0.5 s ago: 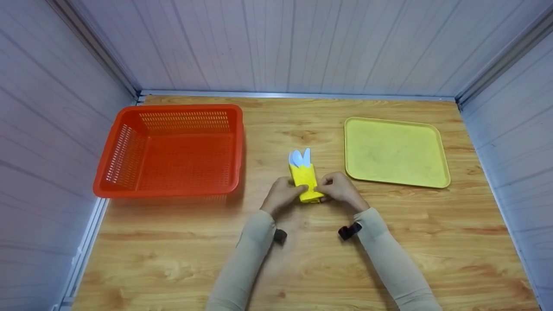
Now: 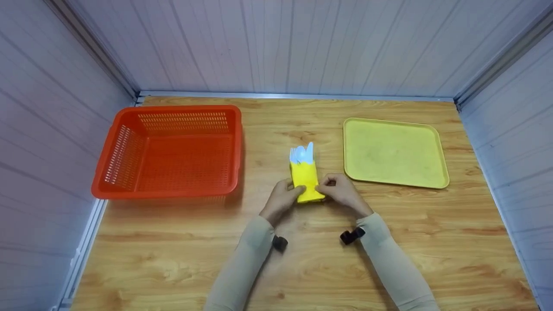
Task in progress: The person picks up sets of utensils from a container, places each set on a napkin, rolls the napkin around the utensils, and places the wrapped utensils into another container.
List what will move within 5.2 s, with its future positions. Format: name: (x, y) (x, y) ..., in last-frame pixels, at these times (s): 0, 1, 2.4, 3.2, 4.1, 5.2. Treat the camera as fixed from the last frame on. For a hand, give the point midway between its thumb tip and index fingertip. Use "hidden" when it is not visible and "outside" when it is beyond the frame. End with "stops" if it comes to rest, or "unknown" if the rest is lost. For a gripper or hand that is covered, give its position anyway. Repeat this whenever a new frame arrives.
utensil set wrapped in yellow napkin: (305, 175) (309, 175) (297, 167) (298, 165) (309, 171) (307, 168)

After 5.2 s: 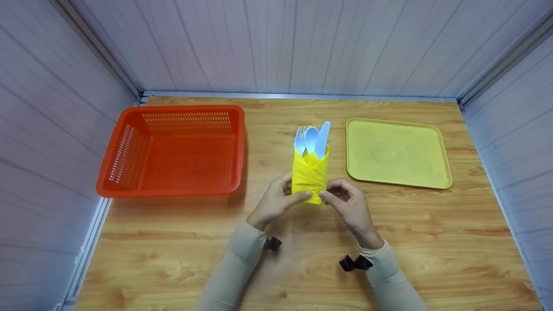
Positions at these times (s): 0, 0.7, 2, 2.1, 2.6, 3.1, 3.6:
utensil set wrapped in yellow napkin: (310, 168) (306, 167) (216, 138) (217, 142) (220, 159) stops
left hand: (309, 182) (308, 181) (216, 149) (214, 154) (215, 167) unknown

